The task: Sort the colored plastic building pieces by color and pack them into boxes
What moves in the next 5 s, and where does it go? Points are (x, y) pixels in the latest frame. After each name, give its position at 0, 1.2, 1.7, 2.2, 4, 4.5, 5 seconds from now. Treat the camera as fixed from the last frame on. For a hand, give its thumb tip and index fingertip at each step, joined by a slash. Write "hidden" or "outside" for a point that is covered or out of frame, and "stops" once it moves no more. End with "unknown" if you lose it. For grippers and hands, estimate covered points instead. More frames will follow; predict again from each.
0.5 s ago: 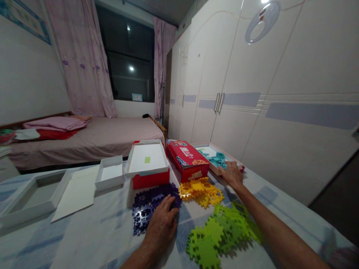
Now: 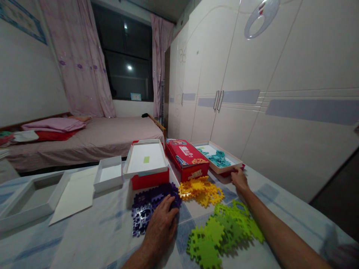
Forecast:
magenta lid with white flower outline: hidden hidden (254, 165) (262, 158) hidden (229, 164) (226, 163)
shallow tan box of teal pieces: (218, 158) hidden (226, 160) (228, 184) stops

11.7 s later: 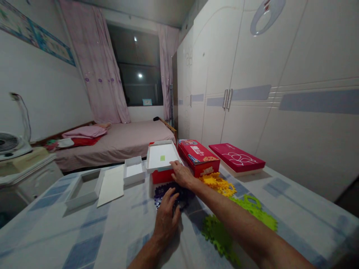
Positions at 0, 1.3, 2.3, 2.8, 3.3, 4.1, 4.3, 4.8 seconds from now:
white box lid with green sticker: (163, 156) (94, 157) (94, 186) (102, 183) (105, 181) (107, 180) (107, 180) (96, 185)
long red box with white interior: (163, 176) (164, 164) (218, 129) (265, 171) (309, 211) (302, 198) (291, 198) (290, 200)
left hand: (175, 205)/(179, 195) (121, 178)/(122, 171) (123, 194)/(126, 189) (125, 194)/(128, 189) (127, 192)/(129, 188) (127, 194)/(130, 188) stops
right hand: (174, 174)/(170, 165) (171, 167)/(168, 153) (234, 162)/(243, 158) unknown

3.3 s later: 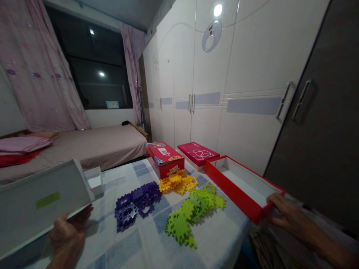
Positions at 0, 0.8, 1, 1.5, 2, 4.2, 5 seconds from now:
white box lid with green sticker: (36, 208) (41, 206) (42, 205) (19, 216) (21, 215) (26, 213) (26, 212)
long red box with white interior: (242, 185) (238, 177) (233, 179) (223, 180) stops
bunch of yellow plastic pieces: hidden hidden hidden (177, 183) (175, 182) (225, 172) (227, 176)
left hand: (75, 214)/(78, 207) (76, 216)/(81, 207) (76, 216)/(81, 206) (75, 215)/(83, 207) (77, 212)/(86, 205) (78, 212)/(88, 205) (77, 211)/(89, 205)
right hand: (263, 215)/(268, 209) (260, 200)/(263, 197) (256, 201)/(257, 196) (215, 179)/(210, 171) (170, 185)/(173, 173) (213, 159)/(213, 153) (189, 188)/(190, 181)

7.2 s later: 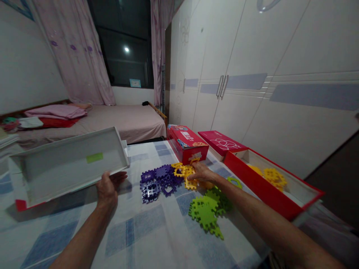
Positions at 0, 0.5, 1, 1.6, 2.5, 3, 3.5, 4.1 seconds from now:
cluster of yellow plastic pieces: hidden (201, 164) (265, 168) (270, 176) hidden hidden hidden hidden
few yellow plastic pieces: (208, 183) (208, 183) (208, 183) (204, 182) (196, 170) (197, 173) (260, 168) hidden

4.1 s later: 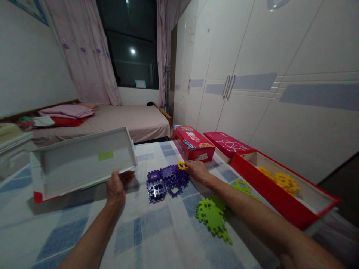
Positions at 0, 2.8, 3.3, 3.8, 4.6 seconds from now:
long red box with white interior: (280, 187) (281, 179) (279, 179) (281, 184) (281, 184)
right hand: (188, 167)/(186, 167) (291, 192)/(291, 189) (288, 196)/(287, 194) (207, 167)/(205, 156) (189, 155)/(185, 146)

